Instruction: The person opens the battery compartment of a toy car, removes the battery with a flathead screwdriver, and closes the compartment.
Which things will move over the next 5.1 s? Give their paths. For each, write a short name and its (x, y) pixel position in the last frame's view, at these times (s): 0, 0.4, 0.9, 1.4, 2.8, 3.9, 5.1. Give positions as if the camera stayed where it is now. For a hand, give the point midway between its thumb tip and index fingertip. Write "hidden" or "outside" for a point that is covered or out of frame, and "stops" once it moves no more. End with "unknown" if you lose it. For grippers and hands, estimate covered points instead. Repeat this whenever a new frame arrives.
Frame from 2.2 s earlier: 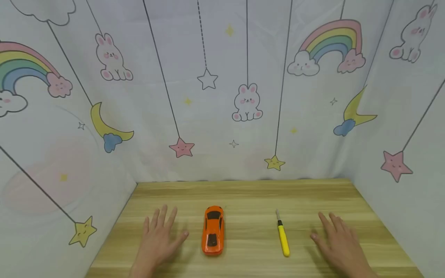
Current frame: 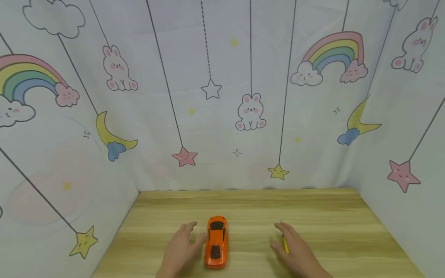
orange toy car: (217, 242) (217, 242) (217, 242) (217, 242) (220, 240) (224, 241) (232, 239)
left hand: (199, 226) (202, 226) (205, 228) (208, 229) (214, 233) (219, 234) (214, 230)
right hand: (268, 231) (258, 234) (245, 243) (233, 245) (219, 252) (219, 251) (233, 242)

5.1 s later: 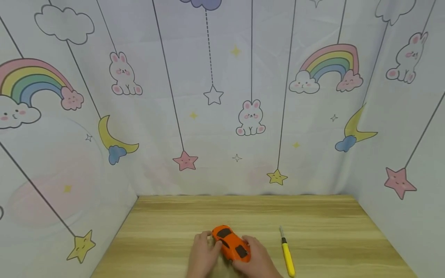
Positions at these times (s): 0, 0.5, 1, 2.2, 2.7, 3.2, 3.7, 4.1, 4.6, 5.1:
right hand: (232, 248) (239, 245) (247, 241) (243, 244) (245, 239) (245, 241) (248, 237) (249, 240) (249, 244) (248, 244)

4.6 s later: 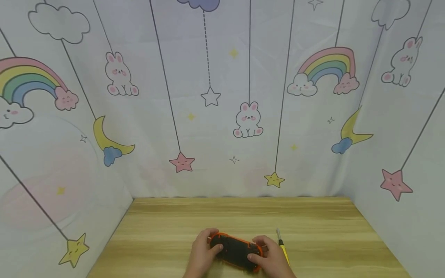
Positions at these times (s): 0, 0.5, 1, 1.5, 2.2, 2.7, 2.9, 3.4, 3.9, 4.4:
left hand: (217, 237) (217, 234) (216, 237) (222, 239) (222, 241) (227, 243) (227, 243) (228, 243) (231, 247) (230, 248)
right hand: (246, 246) (245, 246) (245, 245) (243, 248) (241, 252) (240, 250) (240, 249) stops

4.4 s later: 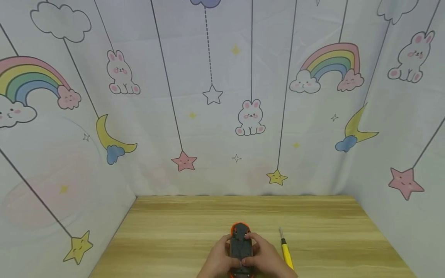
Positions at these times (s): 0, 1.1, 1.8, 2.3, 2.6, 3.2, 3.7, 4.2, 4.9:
black battery cover: (241, 249) (241, 245) (260, 234) (265, 239) (266, 242) stops
right hand: (240, 246) (243, 236) (261, 227) (266, 231) (266, 234) (268, 231) (274, 236) (277, 245) (280, 241)

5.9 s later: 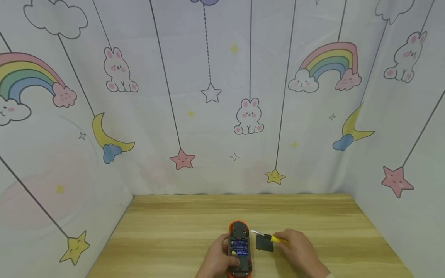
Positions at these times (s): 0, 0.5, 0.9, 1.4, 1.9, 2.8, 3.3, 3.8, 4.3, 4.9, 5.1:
yellow-handled screwdriver: (276, 239) (271, 241) (268, 241) (264, 240) (249, 238) (253, 229) (268, 230) (267, 231) (258, 234) (259, 223) (258, 225)
right hand: (270, 239) (265, 240) (266, 241) (266, 233) (253, 229) (254, 228) (266, 233) (268, 233) (263, 234) (250, 231) (250, 232)

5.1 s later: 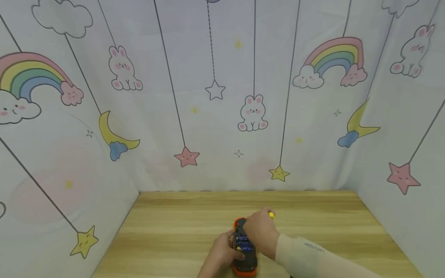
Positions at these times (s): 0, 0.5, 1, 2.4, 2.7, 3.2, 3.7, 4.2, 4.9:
yellow-handled screwdriver: (264, 222) (270, 236) (277, 244) (256, 244) (268, 230) (267, 244) (276, 246) (280, 244) (295, 244)
right hand: (254, 231) (270, 233) (272, 244) (260, 239) (255, 238) (270, 240) (272, 246) (274, 242) (288, 244)

